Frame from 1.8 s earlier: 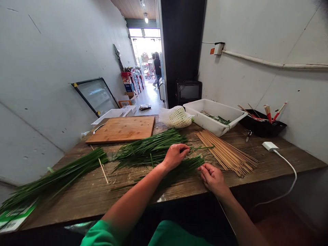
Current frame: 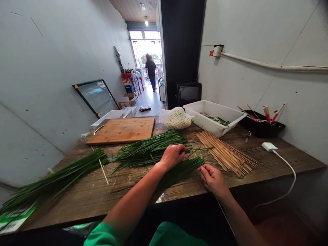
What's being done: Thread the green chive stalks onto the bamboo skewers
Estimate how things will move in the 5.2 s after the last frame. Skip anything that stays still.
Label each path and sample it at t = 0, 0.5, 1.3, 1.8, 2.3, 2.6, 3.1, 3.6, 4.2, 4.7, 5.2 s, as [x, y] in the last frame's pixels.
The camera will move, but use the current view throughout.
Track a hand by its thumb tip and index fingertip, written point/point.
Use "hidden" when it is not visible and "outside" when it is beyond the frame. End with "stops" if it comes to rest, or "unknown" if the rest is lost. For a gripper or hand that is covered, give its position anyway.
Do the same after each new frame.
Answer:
left hand: [184, 153]/[186, 153] [187, 152]/[188, 151] [187, 149]/[188, 152] [187, 151]/[191, 149] [190, 150]/[192, 152] [190, 150]/[192, 152] [190, 151]/[192, 151] [193, 157]/[196, 158] [185, 161]/[185, 161] [187, 152]/[188, 154] [187, 152]/[191, 151]

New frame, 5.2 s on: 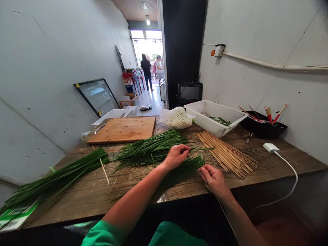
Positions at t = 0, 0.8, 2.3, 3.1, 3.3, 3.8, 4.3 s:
left hand: [188, 152]/[191, 151] [191, 153]/[193, 153] [184, 150]/[184, 150] [187, 151]/[189, 151] [187, 155]/[188, 153] [185, 152]/[186, 153] [188, 152]/[190, 151]

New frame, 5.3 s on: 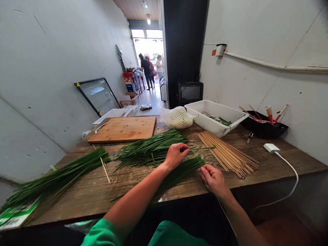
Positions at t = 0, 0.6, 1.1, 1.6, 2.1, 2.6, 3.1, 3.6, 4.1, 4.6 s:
left hand: [189, 150]/[190, 150] [190, 151]/[192, 151] [190, 151]/[192, 151] [193, 158]/[197, 157] [184, 155]/[184, 155] [186, 151]/[189, 150] [189, 151]/[192, 151] [190, 152]/[193, 151] [185, 158]/[189, 156] [175, 143]/[178, 142]

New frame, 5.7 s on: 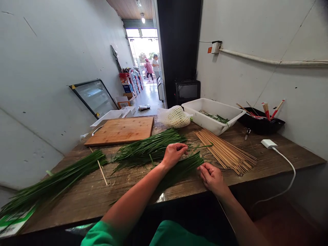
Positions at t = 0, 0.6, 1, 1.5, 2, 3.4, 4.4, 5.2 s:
left hand: [188, 147]/[189, 149] [189, 149]/[191, 148] [189, 149]/[191, 148] [189, 149]/[191, 148] [194, 155]/[196, 154] [182, 154]/[181, 155] [187, 150]/[188, 149] [188, 150]/[190, 148]

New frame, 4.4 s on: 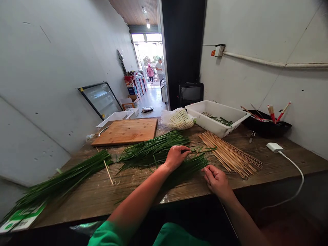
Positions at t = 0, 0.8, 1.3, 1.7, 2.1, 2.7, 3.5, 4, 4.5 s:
left hand: [191, 152]/[191, 151] [192, 151]/[194, 150] [192, 152]/[195, 149] [192, 153]/[195, 149] [192, 153]/[195, 149] [194, 159]/[199, 156] [189, 153]/[194, 151] stops

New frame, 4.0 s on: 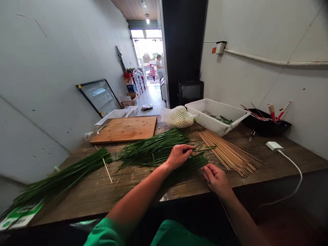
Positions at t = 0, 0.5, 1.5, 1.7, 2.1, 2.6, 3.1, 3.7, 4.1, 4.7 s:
left hand: [192, 151]/[195, 149] [191, 150]/[194, 150] [192, 150]/[195, 149] [192, 150]/[195, 148] [193, 153]/[197, 151] [184, 152]/[184, 151] [179, 155]/[178, 156] [190, 150]/[192, 152] [191, 149]/[192, 155] [193, 149]/[194, 154]

